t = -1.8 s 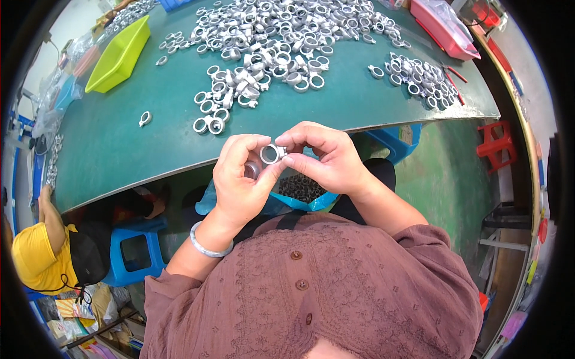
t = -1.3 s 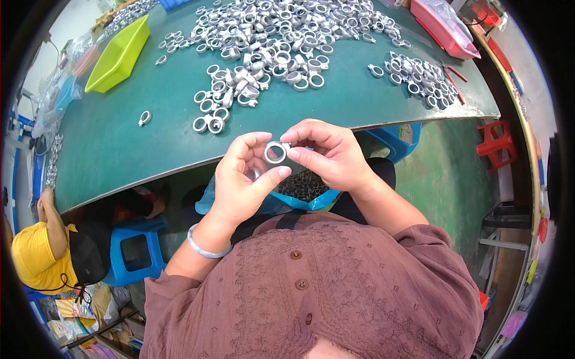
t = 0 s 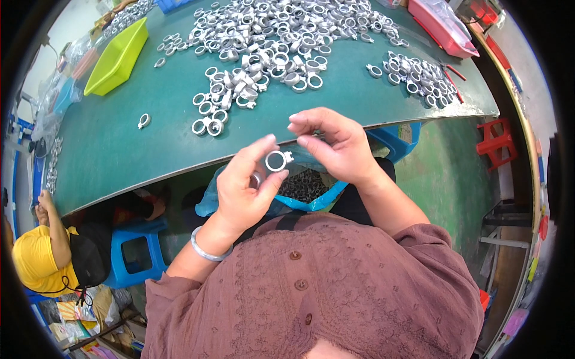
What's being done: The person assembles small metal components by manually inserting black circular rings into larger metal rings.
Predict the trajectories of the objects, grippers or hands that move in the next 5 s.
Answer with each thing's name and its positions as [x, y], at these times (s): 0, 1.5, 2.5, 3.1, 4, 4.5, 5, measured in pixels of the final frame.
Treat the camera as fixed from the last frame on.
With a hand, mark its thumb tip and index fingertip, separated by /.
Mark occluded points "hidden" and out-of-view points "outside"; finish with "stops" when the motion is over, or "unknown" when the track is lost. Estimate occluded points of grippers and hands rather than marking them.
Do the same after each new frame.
silver metal ring with tab: [314, 82] [288, 141] [288, 144] [285, 152] [293, 150] [340, 102] [374, 86]
left hand: [278, 174]/[270, 139] [284, 149]/[287, 129] [262, 142]/[279, 137] [288, 164]/[272, 132] [300, 169]/[278, 122] [287, 155]/[280, 128] [273, 150]/[271, 133]
right hand: [303, 140]/[295, 121] [297, 155]/[295, 131] [301, 146]/[293, 132] [302, 155]/[293, 132] [308, 143]/[297, 122] [357, 101]/[354, 83] [387, 87]/[384, 77]

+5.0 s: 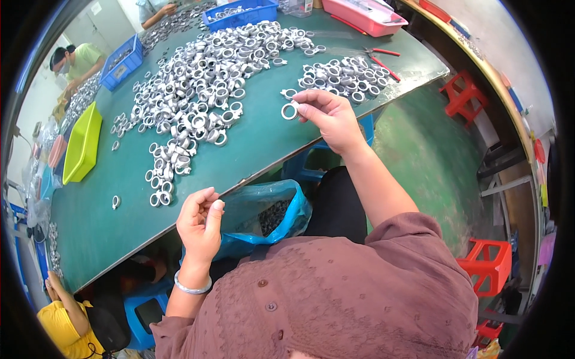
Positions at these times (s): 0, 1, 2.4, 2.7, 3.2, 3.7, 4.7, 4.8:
silver metal ring with tab: [289, 111] [310, 104] stops
left hand: [217, 203]/[211, 189] [213, 212]/[210, 200] [194, 201]/[205, 193] [202, 203]/[211, 195] [207, 204]/[214, 196] [206, 205]/[211, 195] [215, 216]/[180, 184] [212, 213]/[201, 185]
right hand: [301, 107]/[295, 99] [235, 128]/[230, 112] [220, 206]/[208, 186] [220, 208]/[205, 192] [220, 213]/[206, 200] [220, 213]/[207, 200] [226, 202]/[211, 179] [226, 207]/[208, 186]

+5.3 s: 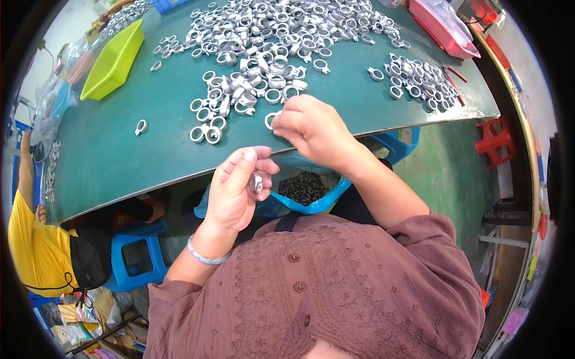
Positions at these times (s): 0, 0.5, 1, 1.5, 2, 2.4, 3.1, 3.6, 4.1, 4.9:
silver metal ring with tab: [257, 183] [261, 188] [261, 191] [258, 195] [266, 200] [253, 186] [259, 185] [263, 185] [264, 182] hidden
silver metal ring with tab: [272, 121] [273, 154] [277, 159] [278, 161] [280, 160] [277, 160] [282, 158] [289, 161] [290, 161] hidden
left hand: [246, 150]/[267, 151] [262, 155]/[274, 153] [255, 154]/[277, 159] [256, 155]/[275, 164] [277, 170]/[269, 151] [281, 174]/[259, 141] [280, 170]/[266, 139] [292, 176]/[284, 147] [293, 175]/[285, 148] [298, 191]/[298, 172]
right hand: [281, 132]/[280, 128] [290, 148]/[282, 136] [291, 148]/[282, 141] [291, 151]/[283, 148] [295, 161]/[286, 143] [297, 165]/[287, 141] [299, 158]/[291, 145] [302, 151]/[289, 138] [301, 152]/[289, 142] [295, 102]/[294, 95]

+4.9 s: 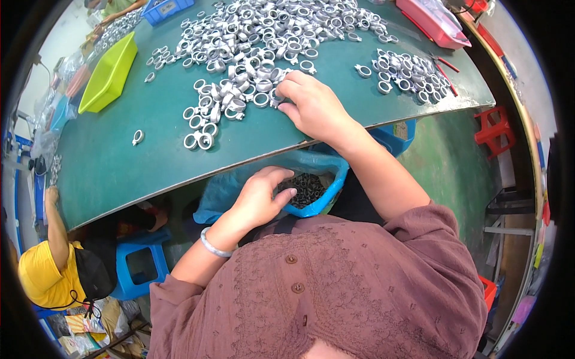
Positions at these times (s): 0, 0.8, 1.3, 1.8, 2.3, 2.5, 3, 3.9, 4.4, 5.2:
silver metal ring with tab: [277, 96] [264, 148] [265, 157] [268, 160] [269, 161] [270, 162] [263, 161] [256, 186] [248, 184] [245, 179]
silver metal ring with tab: [285, 87] [285, 87] [285, 87] [285, 87] [285, 87] [285, 87] [283, 96] [266, 150] [266, 157] [267, 161]
left hand: [293, 192]/[292, 173] [272, 160]/[262, 133] [274, 165]/[262, 142] [257, 154]/[269, 148] [276, 175]/[256, 139] [278, 176]/[254, 137] [266, 171]/[264, 146] [258, 153]/[272, 151] [247, 152]/[259, 157] [270, 170]/[257, 150]
right hand: [283, 105]/[282, 98] [276, 151]/[272, 151] [280, 149]/[270, 144] [284, 154]/[271, 146] [285, 157]/[274, 139] [286, 158]/[274, 137] [289, 112]/[291, 98] [277, 159]/[270, 139] [280, 158]/[269, 142] [284, 160]/[274, 139]

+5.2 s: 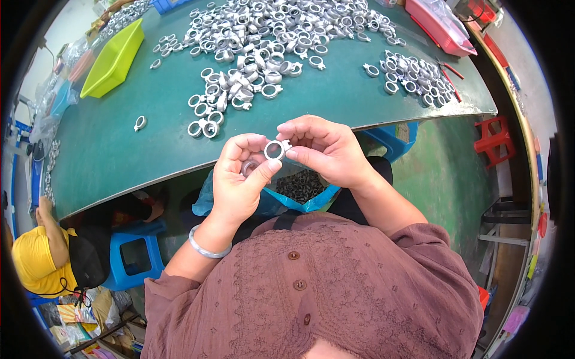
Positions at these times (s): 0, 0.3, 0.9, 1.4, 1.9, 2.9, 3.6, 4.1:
silver metal ring with tab: [270, 91] [270, 91] [269, 95] [264, 147] [267, 153] [272, 157] stops
left hand: [276, 161]/[263, 141] [276, 162]/[260, 133] [290, 182]/[290, 163] [253, 146]/[263, 135] [256, 151]/[265, 133] [264, 153]/[276, 138] [255, 151]/[271, 139] [275, 169]/[257, 133]
right hand: [290, 152]/[281, 131] [290, 153]/[281, 131] [276, 101]/[274, 96] [280, 149]/[273, 132] [281, 162]/[272, 143] [281, 161]/[273, 149] [287, 147]/[279, 141] [292, 159]/[281, 144]

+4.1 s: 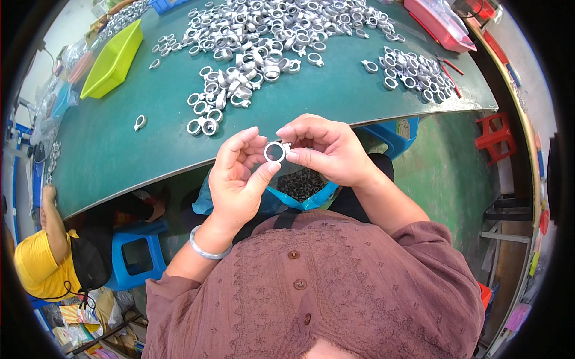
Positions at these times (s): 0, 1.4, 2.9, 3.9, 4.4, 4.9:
silver metal ring with tab: hidden [264, 138] [274, 151] [283, 162] [287, 166] hidden
silver metal ring with tab: [271, 74] [271, 74] [271, 74] [271, 74] [271, 74] [258, 103]
left hand: [275, 165]/[256, 130] [271, 154]/[264, 128] [277, 163]/[268, 136] unknown
right hand: [292, 155]/[280, 140] [282, 151]/[277, 137] [289, 151]/[283, 141] [296, 145]/[283, 124] [290, 90]/[285, 77] [273, 115]/[272, 109]

